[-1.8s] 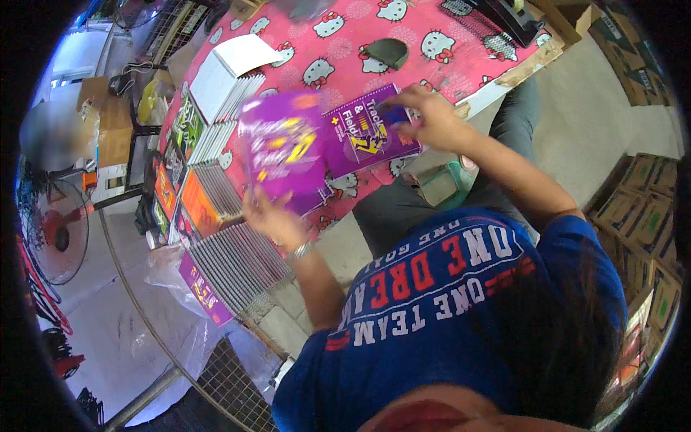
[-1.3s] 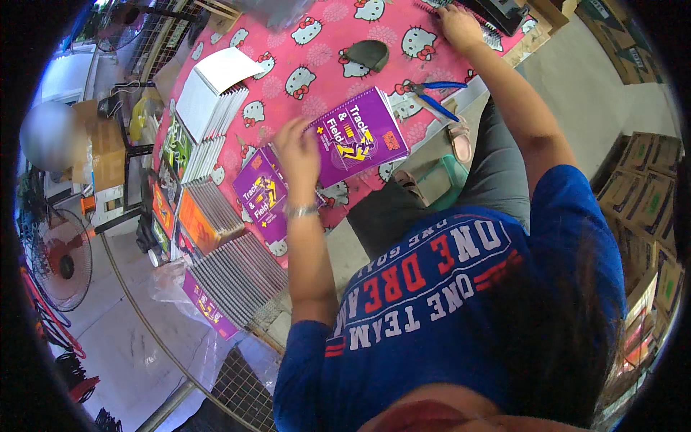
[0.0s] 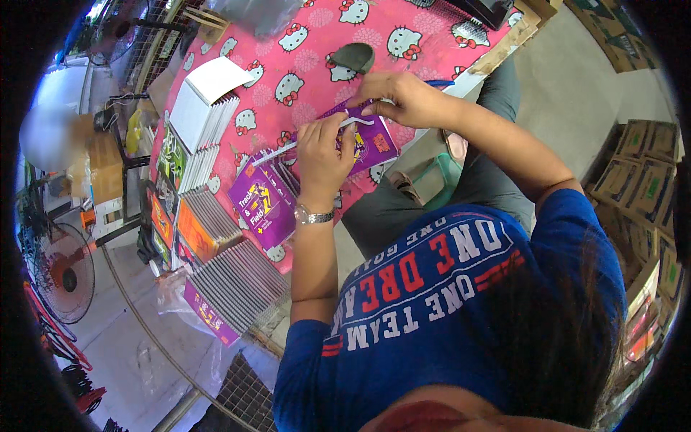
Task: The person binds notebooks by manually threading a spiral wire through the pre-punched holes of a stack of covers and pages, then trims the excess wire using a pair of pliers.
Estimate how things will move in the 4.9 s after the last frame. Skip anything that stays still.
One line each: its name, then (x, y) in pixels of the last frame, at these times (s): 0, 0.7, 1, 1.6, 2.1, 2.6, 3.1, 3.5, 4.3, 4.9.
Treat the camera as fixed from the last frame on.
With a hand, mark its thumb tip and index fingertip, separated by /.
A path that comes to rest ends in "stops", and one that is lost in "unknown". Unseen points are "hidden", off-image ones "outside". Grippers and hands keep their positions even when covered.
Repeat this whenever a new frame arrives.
purple Track & Field notebook: (324, 146) (322, 142) (322, 141) (316, 148) (326, 145) (326, 152) (323, 134) (337, 128) (328, 123) (333, 121)
dark green rubber pad: (353, 57) (353, 57) (353, 57) (344, 61) (370, 116) (366, 71) (379, 68) (360, 99) (340, 86) (329, 88)
black spiral wire: (378, 103) (378, 102) (397, 103) (425, 107) (415, 132) (414, 126) (389, 102) (423, 116) (405, 97) (375, 87)
left hand: (348, 127)/(344, 116) (347, 117)/(340, 110) (348, 118)/(341, 102) (347, 131)/(340, 120) (351, 140)/(334, 135) (345, 144)/(312, 144) (347, 124)/(317, 120) (356, 129)/(330, 118) (335, 121)/(308, 114) (313, 126)/(288, 128)
right hand: (369, 113)/(355, 106) (362, 102)/(350, 99) (360, 110)/(346, 84) (365, 75)/(340, 68) (363, 126)/(355, 126) (350, 96)/(359, 85) (386, 87)/(365, 63) (358, 99)/(340, 96) (358, 87)/(336, 96) (333, 90)/(318, 98)

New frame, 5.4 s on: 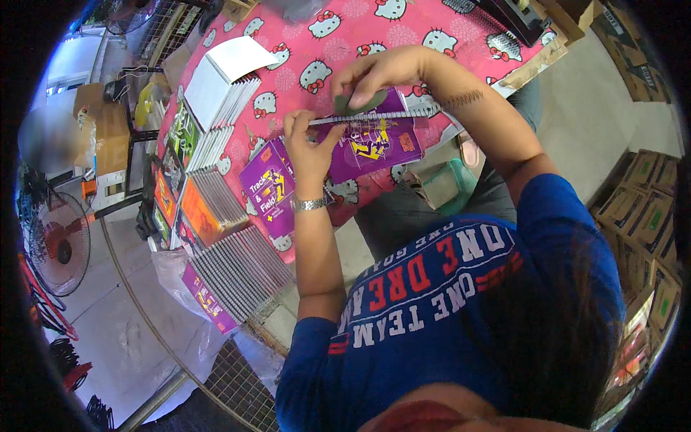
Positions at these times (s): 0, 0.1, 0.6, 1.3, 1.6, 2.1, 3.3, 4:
purple Track & Field notebook: (367, 123) (369, 122) (365, 128) (356, 101) (354, 104) (361, 101) (277, 193) (277, 193)
purple Track & Field notebook: (374, 147) (374, 147) (374, 147) (374, 147) (374, 147) (374, 147) (374, 147) (349, 147)
blue-handled pliers: hidden hidden hidden (441, 100) (381, 146) (327, 175) (464, 102) (464, 102)
dark green rubber pad: (357, 103) (355, 100) (334, 106) (390, 45) stops
black spiral wire: (408, 112) (406, 112) (385, 122) (334, 83) (329, 89) (339, 94) hidden hidden
black spiral wire: hidden hidden hidden hidden hidden hidden (461, 5) (423, 114)
left hand: (341, 126)/(319, 119) (340, 128)/(320, 120) (334, 127)/(315, 120) (308, 132)/(307, 130) (311, 141)/(306, 136) (319, 150)/(316, 141) (352, 99)/(346, 90) (368, 140)/(366, 128)
right hand: (354, 106)/(339, 107) (355, 100)/(333, 106) (331, 107)/(316, 115) (441, 106)/(441, 75) (392, 143)/(384, 113) (349, 174)/(330, 147) (471, 17)/(471, 11) (413, 122)/(400, 114)

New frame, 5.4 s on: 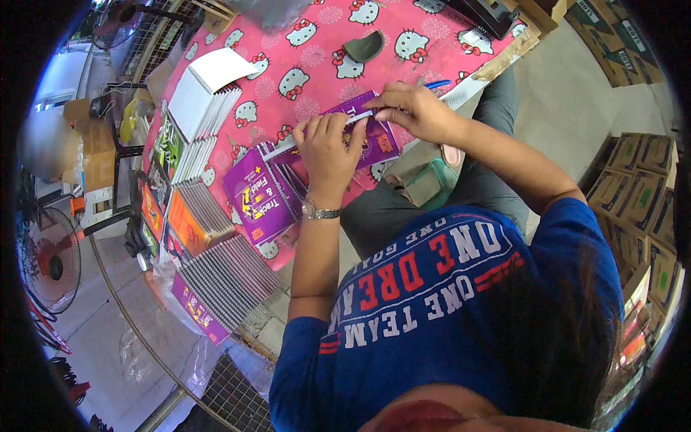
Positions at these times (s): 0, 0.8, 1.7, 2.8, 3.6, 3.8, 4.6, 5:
purple Track & Field notebook: (324, 143) (328, 143) (328, 148) (331, 146) (348, 138) (350, 134) (332, 112) (327, 116)
dark green rubber pad: (364, 46) (357, 47) (378, 116) (326, 119) (320, 114) (314, 116) (374, 56) (374, 56)
black spiral wire: (397, 110) (414, 127) (411, 144) (371, 139) (369, 132) (357, 129) (334, 104) (329, 108)
left hand: (363, 124)/(348, 121) (357, 141)/(349, 127) (371, 148)/(348, 136) (307, 150)/(293, 140) (322, 140)/(306, 130) (321, 138)/(305, 128) (308, 137)/(299, 134) (310, 140)/(297, 135)
right hand: (381, 122)/(370, 110) (353, 58)/(361, 39) (388, 120)/(360, 124) (341, 131)/(315, 130) (333, 127)/(312, 126) (327, 121)/(309, 123) (327, 123)/(320, 111) (312, 130)/(313, 123)

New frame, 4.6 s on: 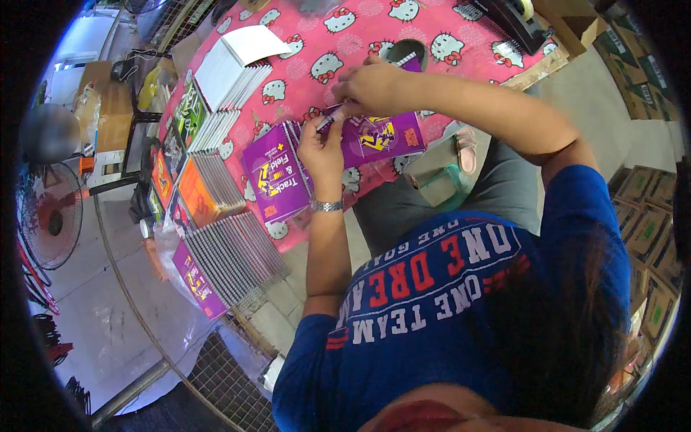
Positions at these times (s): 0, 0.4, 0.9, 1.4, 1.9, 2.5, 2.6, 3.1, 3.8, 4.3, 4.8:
purple Track & Field notebook: (365, 99) (359, 102) (361, 91) (367, 88) (313, 120) (278, 163) stops
purple Track & Field notebook: (380, 135) (380, 135) (380, 135) (380, 135) (380, 135) (380, 135) (380, 135) (361, 128) (361, 120) stops
blue-handled pliers: hidden hidden (451, 94) (353, 134) (402, 109) (467, 91) stops
black spiral wire: (367, 92) (363, 95) (341, 78) (346, 82) (272, 127) hidden hidden hidden hidden hidden hidden
black spiral wire: hidden hidden hidden hidden hidden (467, 16) (471, 13) (431, 95) (454, 86) (452, 89) (438, 97)
left hand: (337, 121)/(328, 117) (339, 123)/(326, 117) (320, 124)/(321, 123) (326, 126)/(326, 123) (276, 167)/(271, 163) (343, 107)/(342, 94) (380, 101)/(380, 88) (365, 118)/(371, 106) (384, 113)/(377, 107) (395, 107)/(390, 98) (400, 114)/(399, 101)
right hand: (359, 110)/(353, 97) (344, 113)/(345, 107) (441, 91)/(445, 71) (360, 149)/(349, 118) (403, 123)/(402, 108) (486, 24)/(487, 20) (490, 19)/(486, 14) (425, 107)/(411, 92) (420, 106)/(407, 101) (420, 108)/(411, 98) (414, 108)/(414, 91)

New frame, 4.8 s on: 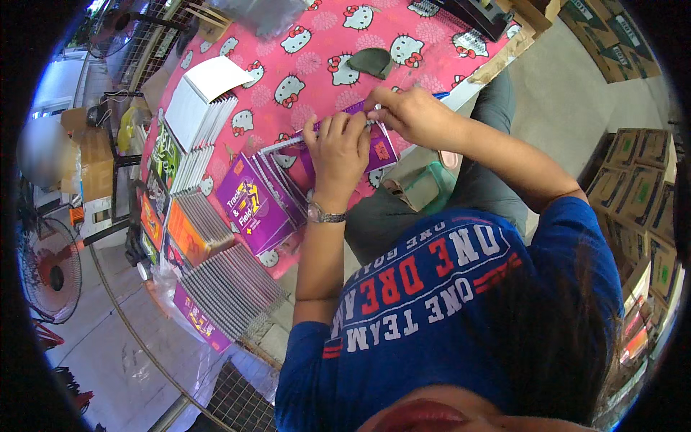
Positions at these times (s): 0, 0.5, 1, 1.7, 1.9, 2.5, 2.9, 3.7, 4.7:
purple Track & Field notebook: (322, 143) (320, 146) (328, 148) (327, 143) (329, 140) (335, 142) (334, 135) (350, 141) (316, 115)
dark green rubber pad: (370, 62) (371, 64) (385, 123) (371, 121) (370, 115) (339, 116) (330, 111) (326, 120) (377, 58)
black spiral wire: (399, 106) (407, 130) (406, 143) (406, 139) (402, 137) (404, 135) (387, 126) (379, 133) (291, 108)
left hand: (365, 130)/(361, 118) (367, 142)/(352, 132) (361, 150)/(346, 139) (367, 148)/(343, 131) (337, 140)/(317, 127) (332, 145)/(312, 133) (305, 139)/(291, 129) (320, 145)/(305, 139) (280, 154)/(280, 156)
right hand: (378, 123)/(375, 104) (386, 82)/(367, 73) (379, 135)/(367, 133) (366, 129)/(360, 132) (372, 103)/(353, 112) (345, 126)/(331, 127) (326, 120)/(313, 121) (328, 129)/(314, 135) (396, 90)/(397, 53)

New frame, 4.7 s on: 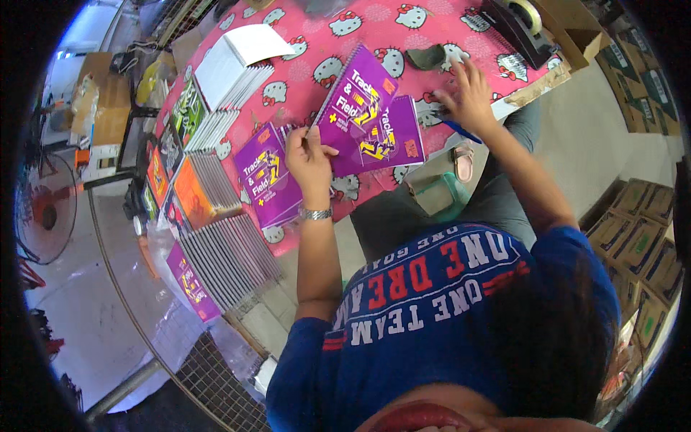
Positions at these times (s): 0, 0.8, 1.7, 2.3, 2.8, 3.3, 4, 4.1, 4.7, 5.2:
purple Track & Field notebook: (356, 99) (362, 95) (276, 173) stops
purple Track & Field notebook: (387, 138) (387, 138) (387, 138) (386, 120) (427, 112) (430, 111) (440, 103) (435, 101) (413, 107) (406, 114)
blue-handled pliers: (456, 122) (351, 151) (459, 120) stops
dark green rubber pad: (425, 56) (425, 56) (425, 56) (425, 56) (425, 56) (425, 56) (425, 56) (425, 56) (424, 59) (425, 111)
black spiral wire: hidden hidden (478, 23) (472, 30) (460, 65) (442, 112) (444, 113) (444, 124) (440, 134) (439, 146)
left hand: (314, 128)/(312, 131) (330, 138)/(328, 138) (375, 110)/(376, 95) (373, 101)/(370, 91) (387, 121)/(389, 106) (393, 123)/(393, 110) (393, 119)/(393, 104) (395, 124)/(395, 108) (394, 132)/(383, 119) (399, 146)/(384, 131)
right hand: (437, 94)/(446, 59) (361, 167)/(343, 138) (488, 40)/(488, 33) (475, 36)/(472, 26) (415, 129)/(410, 104) (429, 116)/(414, 106) (419, 114)/(407, 90) (419, 119)/(410, 101) (415, 70)/(426, 50) (412, 116)/(409, 125)

